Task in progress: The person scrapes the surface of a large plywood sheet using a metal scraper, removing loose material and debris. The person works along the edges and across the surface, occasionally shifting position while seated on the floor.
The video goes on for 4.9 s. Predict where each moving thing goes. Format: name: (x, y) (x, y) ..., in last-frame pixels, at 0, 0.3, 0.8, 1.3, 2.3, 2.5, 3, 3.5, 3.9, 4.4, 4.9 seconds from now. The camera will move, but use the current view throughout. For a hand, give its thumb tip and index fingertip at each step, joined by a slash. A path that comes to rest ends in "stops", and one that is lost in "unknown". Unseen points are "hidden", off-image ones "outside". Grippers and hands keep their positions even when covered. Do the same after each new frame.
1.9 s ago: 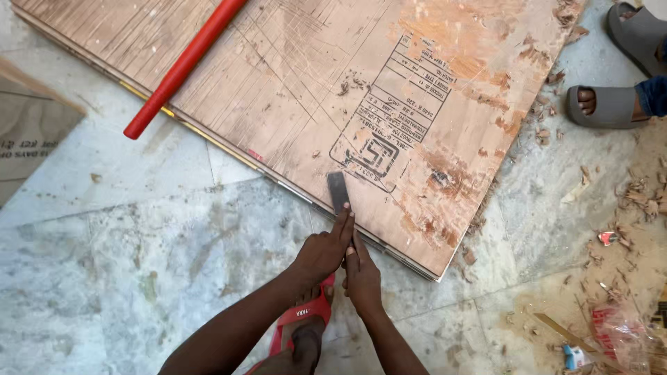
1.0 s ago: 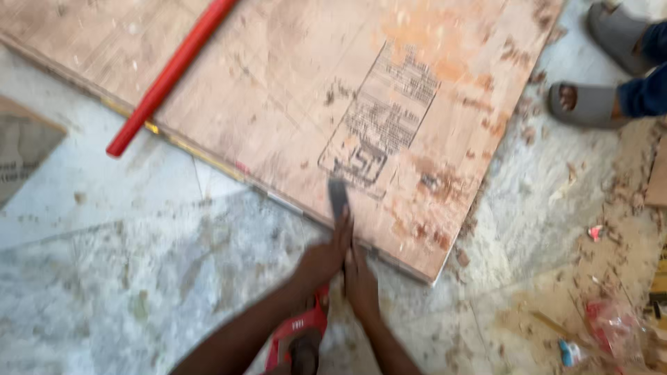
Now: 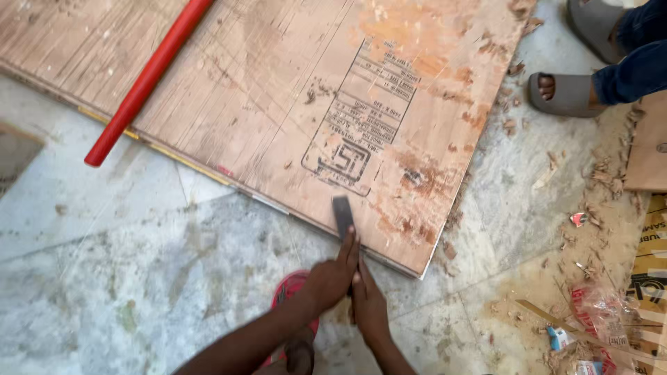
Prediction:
metal chisel scraper: (349, 246) (349, 238) (360, 232) (363, 187) (358, 282) (382, 275) (411, 266) (423, 239) (428, 236) (438, 215) (429, 237)
left hand: (353, 264)/(354, 226) (352, 269)/(355, 233) (363, 248)/(365, 216) (352, 224)/(361, 195) (356, 300)/(355, 305) (372, 305)/(373, 287) (403, 313)/(401, 272) (427, 280)/(414, 243) (436, 255)/(429, 227) (434, 244)/(428, 224) (435, 248)/(433, 221)
right hand: (356, 264)/(359, 247) (357, 268)/(362, 247) (374, 254)/(376, 238) (369, 209)/(371, 196) (357, 299)/(350, 307) (375, 298)/(379, 294) (397, 296)/(404, 281) (418, 261)/(422, 248) (427, 245)/(431, 232) (433, 240)/(439, 224) (426, 247)/(436, 230)

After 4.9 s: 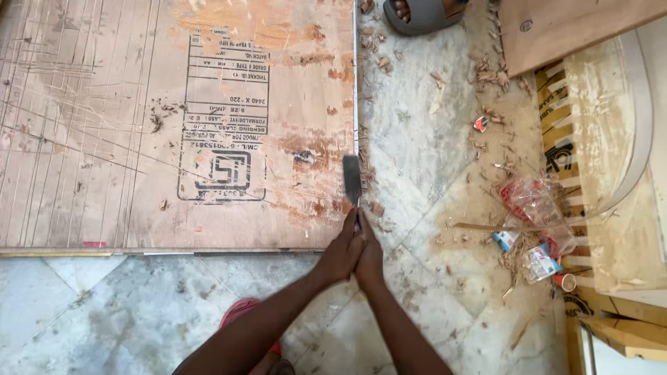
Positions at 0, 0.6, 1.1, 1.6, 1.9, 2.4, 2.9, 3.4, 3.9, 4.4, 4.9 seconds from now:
metal chisel scraper: (355, 207) (351, 190) (345, 235) (369, 253) (354, 248) (288, 248) outside outside (3, 310) (46, 282) (187, 308)
grass broom with red handle: (79, 14) (79, 14) (79, 14) (79, 14) (79, 14) (79, 14) (79, 14) (49, 37) (203, 53) (228, 131) (320, 166)
left hand: (363, 219)/(353, 189) (361, 208)/(350, 177) (344, 270)/(336, 236) outside outside (178, 282)/(194, 283) (7, 232)/(2, 226) outside (19, 331)/(40, 320) (66, 289)/(74, 300) (192, 327)/(206, 319)
right hand: (357, 218)/(362, 195) (362, 200)/(359, 185) (351, 249)/(350, 226) (371, 264)/(367, 273) (357, 254)/(354, 262) (283, 261)/(282, 266) (152, 269)/(168, 238) (35, 64)/outside (116, 193)/(134, 171) (260, 269)/(279, 253) (367, 340)/(394, 313)

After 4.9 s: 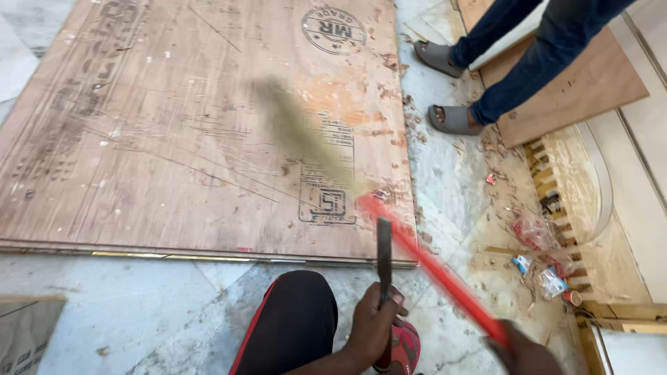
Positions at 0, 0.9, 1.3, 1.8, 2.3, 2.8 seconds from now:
metal chisel scraper: (385, 292) (428, 324) (400, 320) (400, 298) (409, 301) (372, 274)
grass broom with red handle: (391, 224) (380, 314) (496, 304) (337, 285) (429, 245) (392, 225)
left hand: (395, 301)/(397, 300) (440, 327)/(437, 321) (412, 319)/(409, 313) (408, 299)/(410, 297) (416, 301)/(412, 300) (383, 278)/(389, 277)
right hand: (485, 337)/(497, 318) outside outside (450, 357)/(462, 350) (474, 349)/(490, 353) (445, 298)/(461, 303)

